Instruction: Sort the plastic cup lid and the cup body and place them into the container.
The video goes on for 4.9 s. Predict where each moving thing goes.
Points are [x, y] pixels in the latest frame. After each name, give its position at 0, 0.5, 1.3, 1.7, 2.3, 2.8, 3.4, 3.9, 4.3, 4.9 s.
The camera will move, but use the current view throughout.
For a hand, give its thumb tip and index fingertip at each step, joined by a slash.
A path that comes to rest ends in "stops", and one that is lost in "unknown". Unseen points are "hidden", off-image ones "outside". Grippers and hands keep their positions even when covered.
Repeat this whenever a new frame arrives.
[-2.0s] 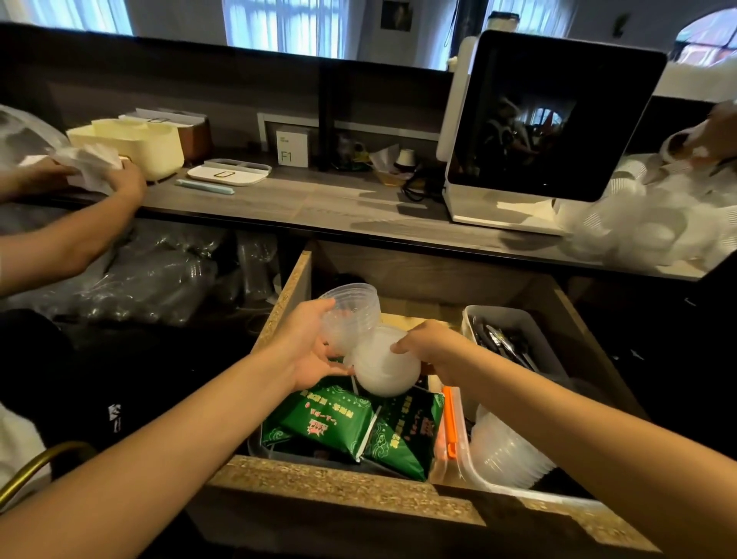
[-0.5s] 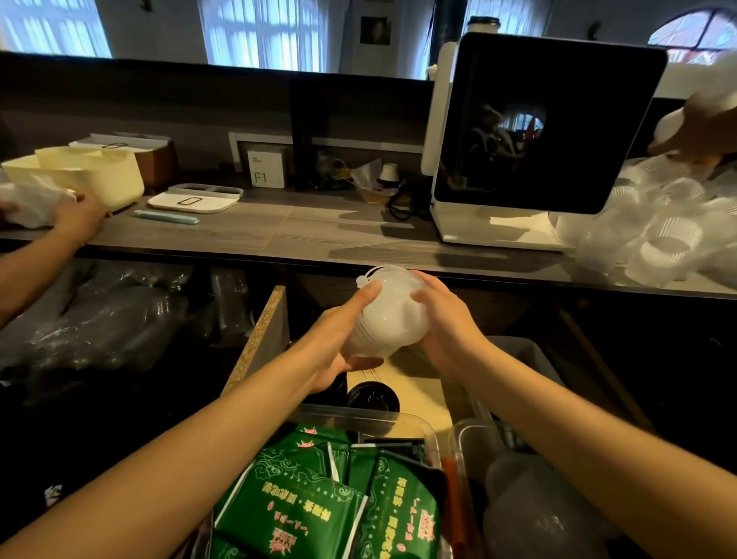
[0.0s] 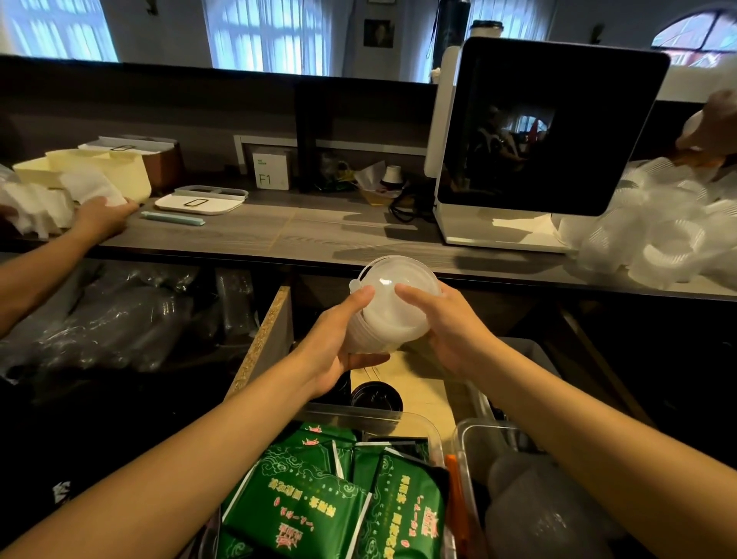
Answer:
short stack of clear plastic cups: [366, 330] [369, 322] [337, 308] [364, 318] [398, 330] [439, 372] [435, 396] stops
stack of translucent white lids: [398, 297] [413, 288] [414, 330] [422, 340] [431, 352] stops
left hand: [376, 291]/[383, 300] [372, 298]/[378, 301] [325, 305]/[321, 309] unknown
right hand: [396, 285]/[396, 273] [422, 266]/[425, 259] [414, 309]/[430, 318] unknown

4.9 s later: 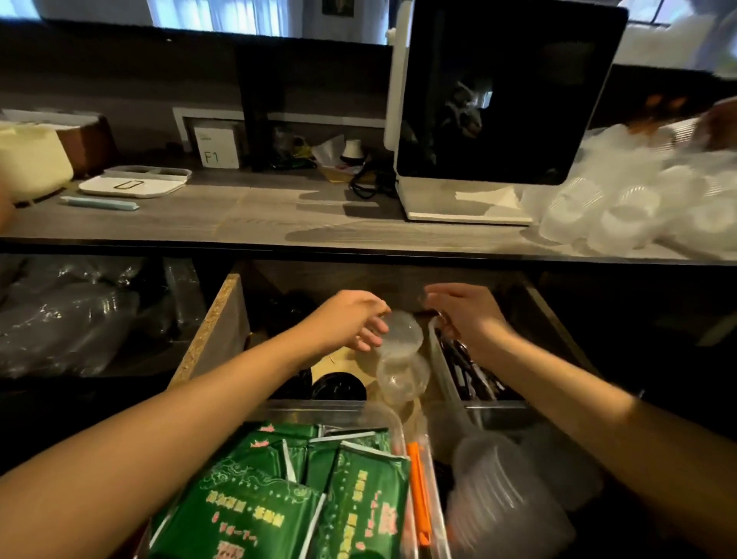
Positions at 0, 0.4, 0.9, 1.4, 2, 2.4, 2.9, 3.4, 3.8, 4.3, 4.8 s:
black cup lid: [339, 390] [339, 390] [343, 391] [353, 345] [414, 316] [302, 311] [279, 338] [278, 355] [272, 359] [278, 350] hidden
left hand: [381, 301]/[390, 314] [368, 343]/[365, 349] [348, 384]/[351, 383] [343, 321]/[352, 316] [389, 291]/[394, 292] [275, 290]/[292, 307] [264, 322]/[260, 342] [260, 354]/[263, 361] [262, 364]/[271, 378] [275, 345]/[262, 373] [333, 374]/[320, 423]
right hand: [429, 300]/[423, 291] [494, 318]/[484, 314] [490, 335]/[480, 331] [492, 329]/[477, 323] [432, 302]/[416, 296] [323, 305]/[323, 307] [296, 337]/[302, 335] [293, 356]/[304, 358] [288, 357]/[292, 368] [294, 362]/[307, 409] [354, 338]/[348, 384]

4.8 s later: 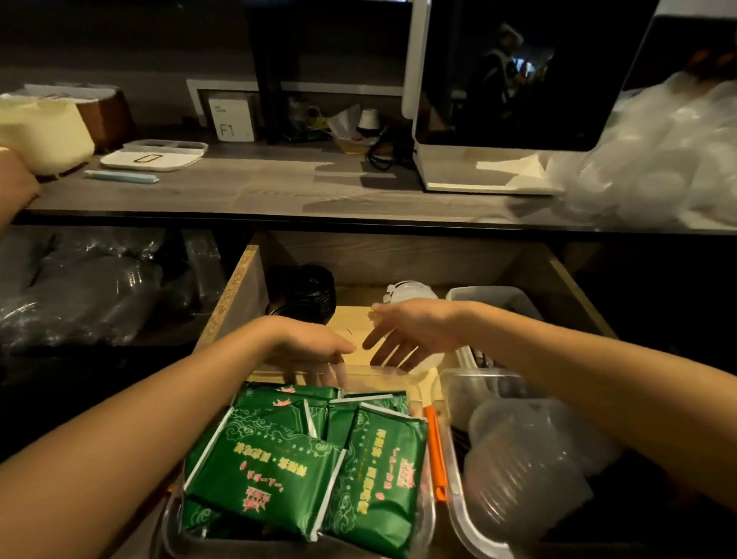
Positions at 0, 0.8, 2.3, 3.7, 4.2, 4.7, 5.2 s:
tall stack of clear plastic cups: [525, 475] [525, 475] [443, 357] [448, 290] [440, 289] [431, 319] [428, 332]
left hand: [351, 342]/[339, 389] [467, 318]/[479, 360] [433, 333]/[423, 328] [422, 248]/[434, 261] [423, 251]/[432, 271] [403, 279]/[413, 305] [403, 286]/[407, 323]
right hand: [372, 307]/[367, 352] [513, 429]/[487, 404] [500, 480]/[472, 435] [457, 239]/[428, 259] [449, 251]/[431, 277] [438, 293]/[435, 318] [430, 311]/[428, 321]

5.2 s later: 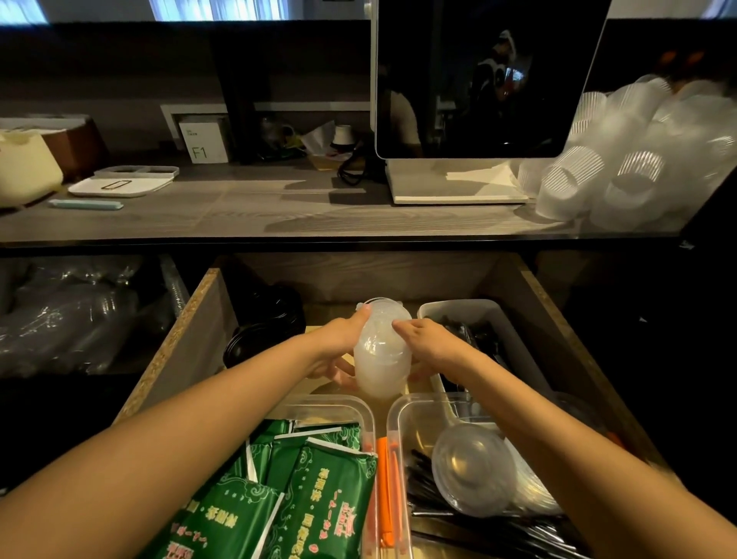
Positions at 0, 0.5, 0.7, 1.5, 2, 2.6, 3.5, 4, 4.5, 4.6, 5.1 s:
small stack of clear plastic cups: [473, 469] [473, 469] [473, 469] [473, 469] [478, 464] [505, 420] [448, 411] [440, 440] [398, 423] [393, 428] [322, 393]
medium stack of clear plastic cups: [534, 484] [534, 484] [534, 484] [534, 484] [534, 484] [534, 484] [538, 475] [520, 458] [504, 326] [460, 319] [362, 310]
left hand: [366, 304]/[375, 342] [368, 314]/[370, 346] [369, 313]/[367, 341] [426, 334]/[440, 354] [463, 395]/[468, 416] [469, 391]/[471, 365] [429, 380]/[417, 369] [426, 396]/[410, 389] [376, 345]/[376, 356] [365, 338]/[377, 358] [312, 312]/[326, 325]
right hand: [394, 330]/[395, 340] [386, 333]/[389, 342] [387, 334]/[390, 342] [467, 355]/[467, 373] [489, 429]/[483, 419] [511, 373]/[495, 370] [506, 452]/[537, 464] [521, 449]/[543, 468] [519, 327]/[519, 333] [471, 338]/[470, 343] [383, 281]/[366, 268]

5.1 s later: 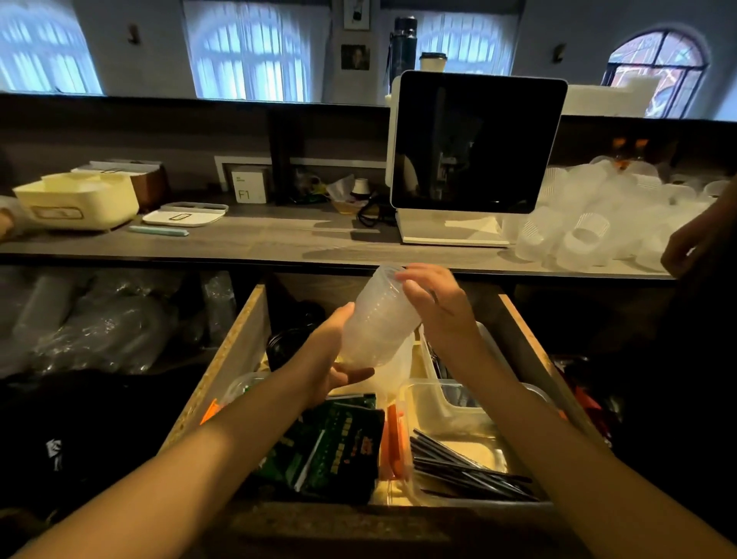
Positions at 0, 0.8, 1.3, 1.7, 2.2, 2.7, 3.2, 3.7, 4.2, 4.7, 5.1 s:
small stack of clear plastic cups: [368, 340] [336, 302] [352, 321] [353, 338] [332, 323] stops
medium stack of clear plastic cups: [388, 302] [390, 278] [420, 286] [411, 297] [383, 297] [332, 344] [329, 354] [315, 372] stops
left hand: [353, 306]/[359, 318] [330, 292]/[331, 296] [333, 312]/[332, 319] [337, 331]/[338, 333] [336, 295]/[339, 306] [326, 323]/[332, 335] [317, 338]/[320, 347] [307, 313]/[307, 328] [293, 320]/[293, 336] [286, 347]/[287, 337] [276, 341]/[285, 341]
right hand: [403, 283]/[391, 277] [402, 285]/[400, 282] [430, 293]/[430, 286] [421, 299]/[420, 294] [395, 300]/[395, 296] [355, 332]/[356, 334] [350, 340]/[354, 349] [339, 345]/[346, 333] [331, 346]/[335, 335] [325, 361]/[328, 359] [322, 336]/[329, 344]

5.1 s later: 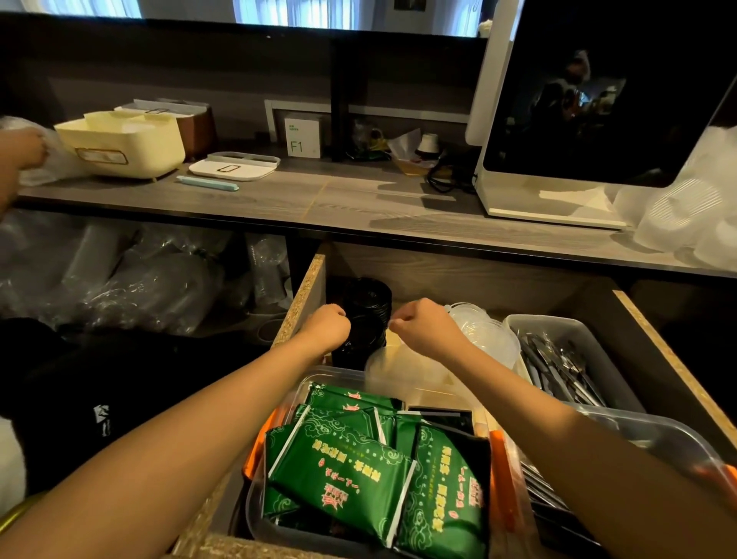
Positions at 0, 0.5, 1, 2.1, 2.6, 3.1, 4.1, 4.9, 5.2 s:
stack of translucent white lids: [468, 318] [468, 318] [468, 318] [468, 318] [468, 318] [468, 318] [468, 318] [467, 334] [467, 347]
stack of black cup lids: [355, 343] [355, 342] [344, 338] [373, 301] stops
tall stack of clear plastic cups: [493, 347] [493, 347] [493, 347] [493, 347] [495, 365] [510, 364] [506, 379] stops
small stack of clear plastic cups: [424, 369] [424, 369] [424, 369] [424, 369] [424, 369] [428, 366] [439, 388] stops
left hand: [338, 324]/[346, 324] [349, 304]/[342, 323] [343, 288]/[333, 307] [381, 280]/[396, 298] [453, 352]/[457, 345] [444, 370]/[458, 352] [459, 332]/[458, 344] [455, 322]/[457, 323] [461, 341]/[460, 341]
right hand: [396, 325]/[401, 334] [375, 334]/[376, 333] [347, 353]/[336, 341] [425, 316]/[417, 297] [514, 347]/[500, 325] [529, 340]/[515, 328] [513, 329]/[508, 325] [471, 323]/[466, 315] [477, 337]/[468, 327]

